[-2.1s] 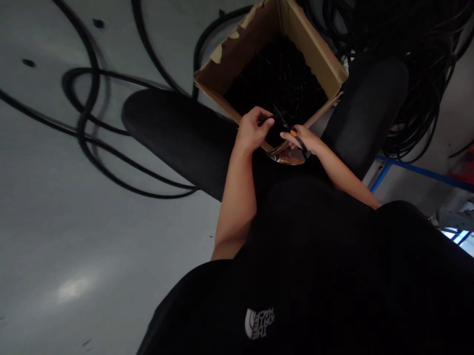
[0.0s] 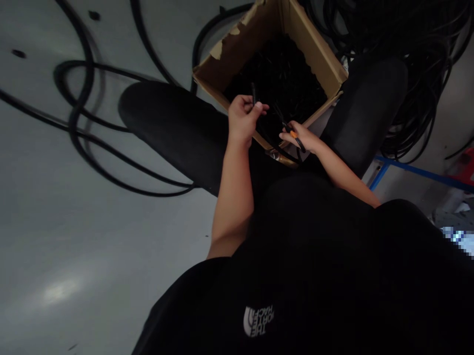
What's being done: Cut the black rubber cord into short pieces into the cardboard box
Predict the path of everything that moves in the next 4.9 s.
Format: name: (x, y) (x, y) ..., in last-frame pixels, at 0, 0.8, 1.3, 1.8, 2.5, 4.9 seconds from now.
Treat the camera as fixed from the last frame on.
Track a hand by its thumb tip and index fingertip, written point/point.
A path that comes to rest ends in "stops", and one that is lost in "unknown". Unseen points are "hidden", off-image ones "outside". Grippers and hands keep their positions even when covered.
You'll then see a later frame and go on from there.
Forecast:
short black rubber cord: (256, 106) (257, 106) (255, 108) (264, 107) (274, 112) (253, 120)
left hand: (267, 94)/(258, 102) (237, 82)/(246, 89) (243, 88)/(243, 92) (262, 97)/(253, 96) (279, 106)/(265, 100) (219, 62)/(233, 89)
right hand: (274, 136)/(285, 131) (264, 131)/(284, 139) (261, 134)/(283, 135) (263, 126)/(284, 129) (264, 109)/(285, 125) (277, 123)/(284, 129)

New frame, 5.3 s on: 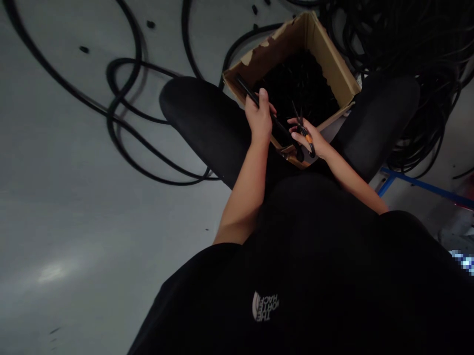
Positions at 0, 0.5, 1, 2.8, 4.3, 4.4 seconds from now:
black and orange scissors: (304, 133) (308, 130) (310, 128) (313, 126) (323, 130) (319, 131)
short black rubber cord: (273, 116) (279, 118) (277, 116) (283, 103) (284, 114) (281, 114)
right hand: (284, 131)/(291, 124) (290, 126)/(301, 125) (292, 125)/(304, 126) (292, 114)/(288, 113) (303, 117)/(305, 108) (303, 118)/(305, 109)

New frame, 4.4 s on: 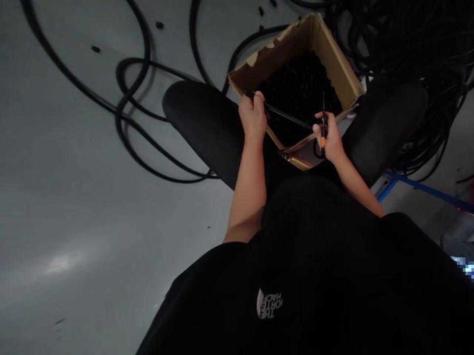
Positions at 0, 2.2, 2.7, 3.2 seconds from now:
short black rubber cord: (286, 115) (291, 121) (292, 124) (302, 130)
left hand: (261, 82)/(268, 99) (285, 123)/(291, 116) (289, 129)/(293, 119) (304, 126)/(308, 124)
right hand: (308, 120)/(310, 111) (302, 129)/(306, 125) unknown

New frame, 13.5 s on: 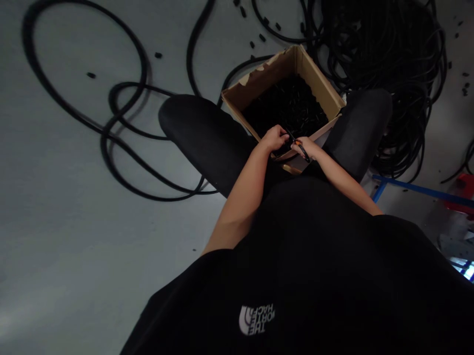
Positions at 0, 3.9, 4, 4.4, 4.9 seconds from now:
black and orange scissors: (298, 144) (322, 124) (320, 125) (298, 136) (288, 133)
long black rubber cord: hidden (161, 178) (173, 162) (136, 171) (136, 165)
left hand: (286, 138)/(285, 136) (272, 104)/(269, 99) (274, 110)/(273, 106) (273, 126)/(272, 120) (273, 120)/(272, 116)
right hand: (292, 147)/(294, 149) (316, 126)/(321, 112) (313, 127)/(317, 114) (297, 145)/(296, 133) (287, 138)/(285, 128)

